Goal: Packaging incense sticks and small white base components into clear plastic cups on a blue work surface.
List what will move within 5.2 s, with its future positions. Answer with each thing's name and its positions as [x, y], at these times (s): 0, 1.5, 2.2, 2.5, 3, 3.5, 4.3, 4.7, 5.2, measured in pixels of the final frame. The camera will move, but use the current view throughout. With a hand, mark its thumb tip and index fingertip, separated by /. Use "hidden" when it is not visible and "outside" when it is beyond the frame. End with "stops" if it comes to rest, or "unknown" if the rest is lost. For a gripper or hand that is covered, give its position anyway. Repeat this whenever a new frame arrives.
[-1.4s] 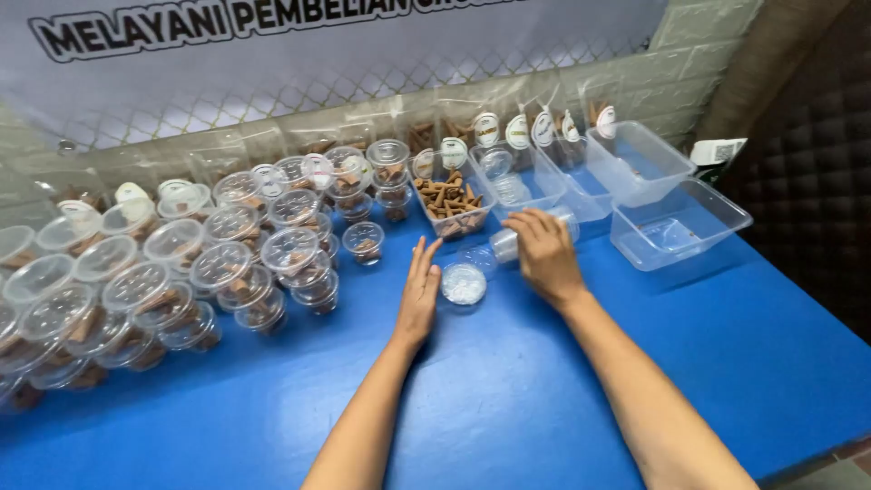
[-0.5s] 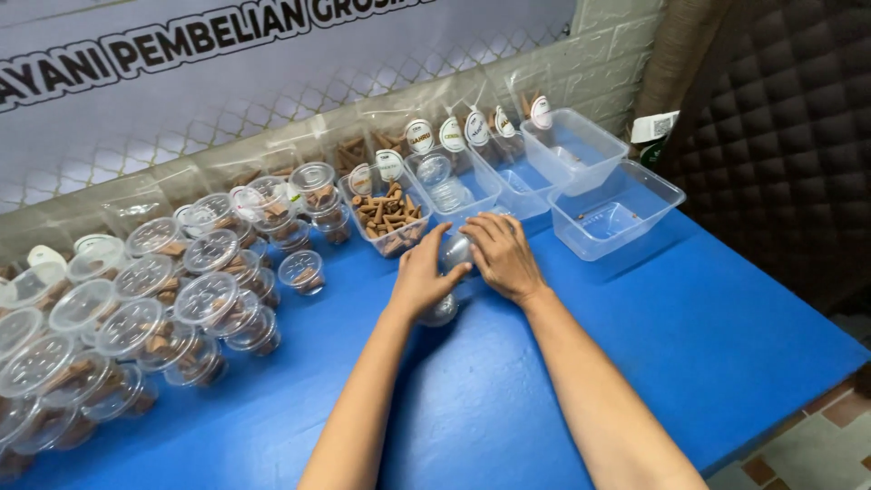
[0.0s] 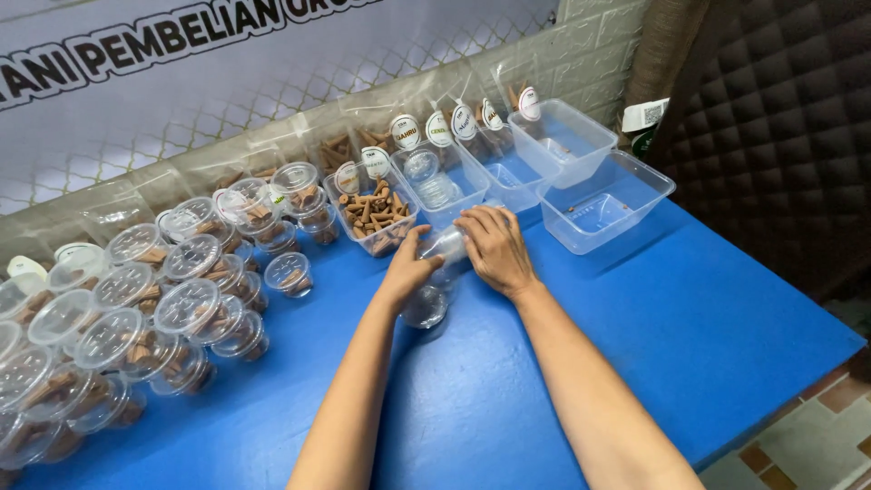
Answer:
clear plastic cup: [435, 252] [366, 273] [356, 275] [352, 274] [364, 274] stops
brown incense cone: hidden hidden [347, 243] [352, 273] [363, 283] stops
brown incense cone: hidden hidden hidden hidden hidden [364, 232] [348, 252] [353, 269] [363, 272]
left hand: [444, 258]/[432, 229] [386, 283]/[350, 259] [379, 279]/[331, 256] [376, 282]/[329, 261] [384, 285]/[339, 259] [385, 284]/[339, 256] [381, 280]/[331, 257] stops
right hand: [464, 235]/[457, 225] [380, 204]/[370, 205] [354, 235]/[351, 234] [356, 274]/[357, 276] [360, 214]/[381, 222] [356, 225]/[373, 236] [350, 248]/[346, 249] [358, 270]/[349, 273] [350, 234]/[375, 248]

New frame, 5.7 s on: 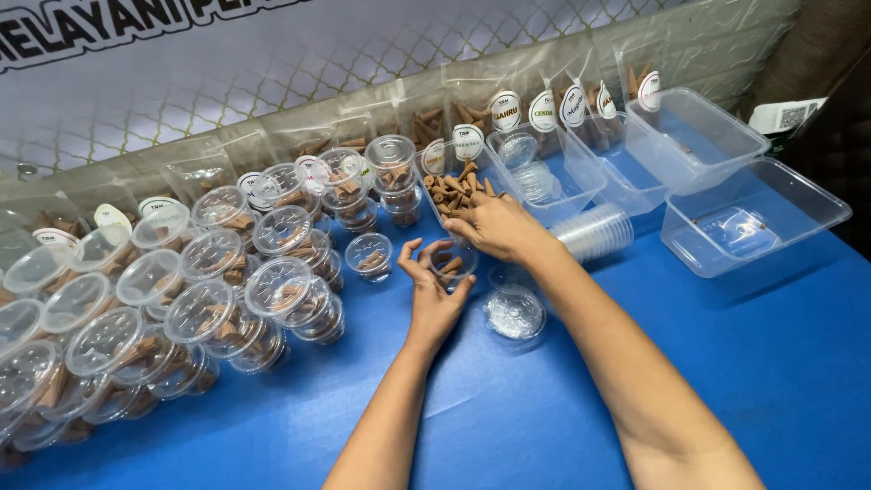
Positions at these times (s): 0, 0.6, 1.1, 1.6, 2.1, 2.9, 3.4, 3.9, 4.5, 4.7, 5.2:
clear plastic cup: [450, 264] [444, 263] [444, 264] [445, 265] [447, 263] [450, 261] [446, 263] [444, 262] [437, 293] [431, 306] [431, 299]
clear round plastic lid: hidden hidden hidden hidden hidden hidden hidden [514, 304] [510, 298] [497, 270] [431, 296]
brown incense cone: [450, 218] [442, 249] [444, 263] [445, 262] [440, 261] [441, 260] [440, 262] [437, 262] hidden hidden hidden
brown incense cone: hidden hidden hidden hidden hidden [473, 202] [447, 243] [444, 261] hidden hidden hidden
left hand: [475, 276]/[422, 238] [470, 272]/[416, 239] [472, 273]/[418, 239] [475, 272]/[420, 240] [473, 273]/[420, 239] [472, 274]/[419, 239] [471, 271]/[417, 238] [470, 272]/[415, 239] [463, 305]/[405, 273] [459, 319]/[404, 290] [454, 316]/[408, 276]
right hand: [445, 220]/[467, 235] [449, 250]/[446, 249] [449, 265]/[448, 262] [445, 260]/[449, 256] [450, 222]/[448, 223] [468, 205]/[482, 210] [448, 239]/[441, 244] [459, 242]/[460, 243] [511, 270]/[505, 263] [495, 262]/[501, 267] [461, 276]/[457, 286]

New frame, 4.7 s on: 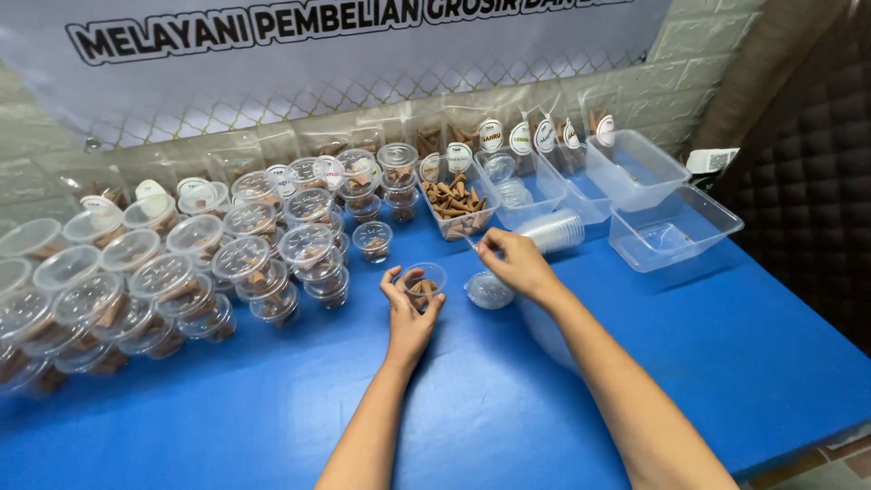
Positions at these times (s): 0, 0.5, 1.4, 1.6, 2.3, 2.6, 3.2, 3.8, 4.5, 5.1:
clear round plastic lid: [478, 249] [425, 270] [405, 269] [405, 270] [420, 280] [420, 276] [423, 281] [421, 287] [427, 279] [423, 288]
left hand: [444, 297]/[400, 271] [441, 293]/[405, 260] [398, 272]/[390, 259] [390, 267]/[395, 260] [404, 269]/[403, 263] [406, 270]/[407, 267] [403, 271]/[407, 268] [407, 271]/[414, 270] [416, 276]/[407, 272] [415, 274]/[415, 273]
right hand: [476, 248]/[481, 254] [448, 260]/[445, 269] [430, 267]/[427, 262] [431, 270]/[426, 269] [435, 263]/[429, 258] [436, 266]/[429, 257] [433, 267]/[433, 264] [424, 271]/[426, 268] [440, 263]/[441, 262] [427, 272]/[430, 269]

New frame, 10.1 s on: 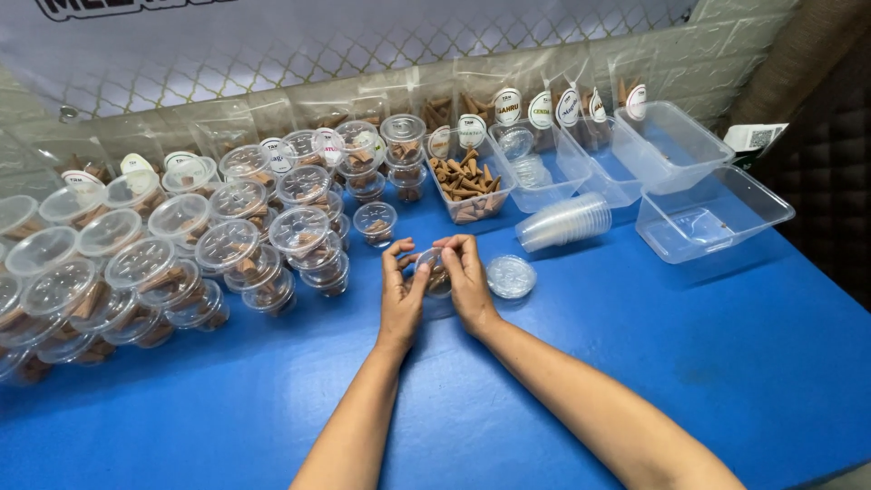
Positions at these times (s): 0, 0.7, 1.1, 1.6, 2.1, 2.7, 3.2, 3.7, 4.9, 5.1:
clear plastic cup: [434, 275] [431, 284] [431, 285] [428, 282] [418, 261] [422, 228] [417, 216] stops
clear round plastic lid: [434, 269] [431, 278] [431, 279] [428, 276] [418, 254] [422, 221] [417, 210] stops
left hand: [424, 265]/[413, 251] [419, 262]/[420, 260] [419, 261]/[426, 259] [412, 259]/[416, 258] [378, 251]/[386, 250] [381, 248]/[376, 223] [384, 247]/[380, 223] [387, 247]/[383, 225] [522, 247]/[525, 224] [545, 239]/[540, 203]
right hand: [448, 249]/[447, 250] [434, 257]/[436, 258] [432, 257]/[434, 260] [434, 254]/[435, 253] [408, 277]/[428, 249] [421, 236]/[433, 209] [417, 223]/[426, 195] [419, 236]/[414, 206] [562, 227]/[552, 204] [555, 228]/[543, 209]

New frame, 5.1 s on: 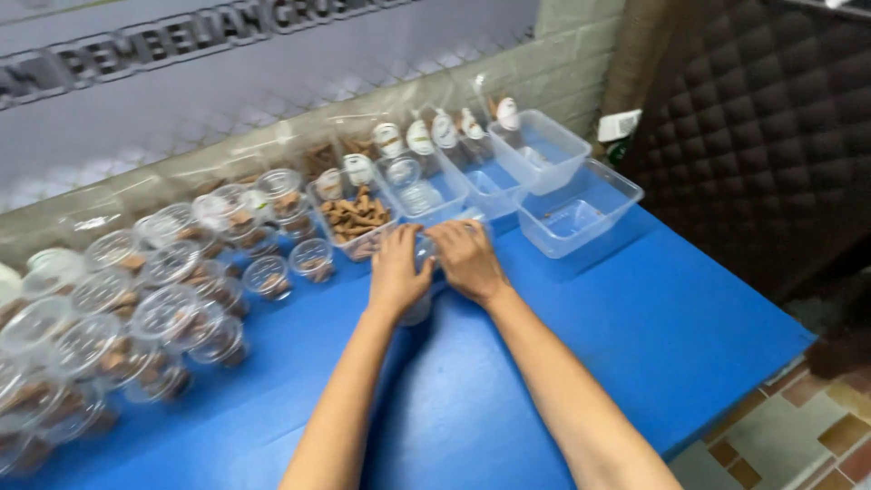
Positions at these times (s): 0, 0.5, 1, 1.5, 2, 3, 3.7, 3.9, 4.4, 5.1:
clear plastic cup: [425, 250] [426, 261] [355, 291] [330, 309] [334, 302] [347, 286] stops
brown incense cone: hidden hidden hidden hidden hidden hidden [348, 222] [344, 216] [330, 278] [344, 291]
left hand: [433, 260]/[423, 227] [427, 280]/[416, 235] [374, 296]/[332, 268] [353, 305]/[305, 300] [358, 300]/[308, 291] [371, 292]/[325, 268] stops
right hand: [440, 248]/[424, 232] [454, 256]/[436, 235] [461, 249]/[446, 235] [460, 250]/[446, 239] [458, 258]/[445, 245] [360, 213]/[344, 207] [359, 228]/[352, 231] [348, 223]/[344, 216] [333, 282]/[331, 278] [346, 239]/[364, 244]

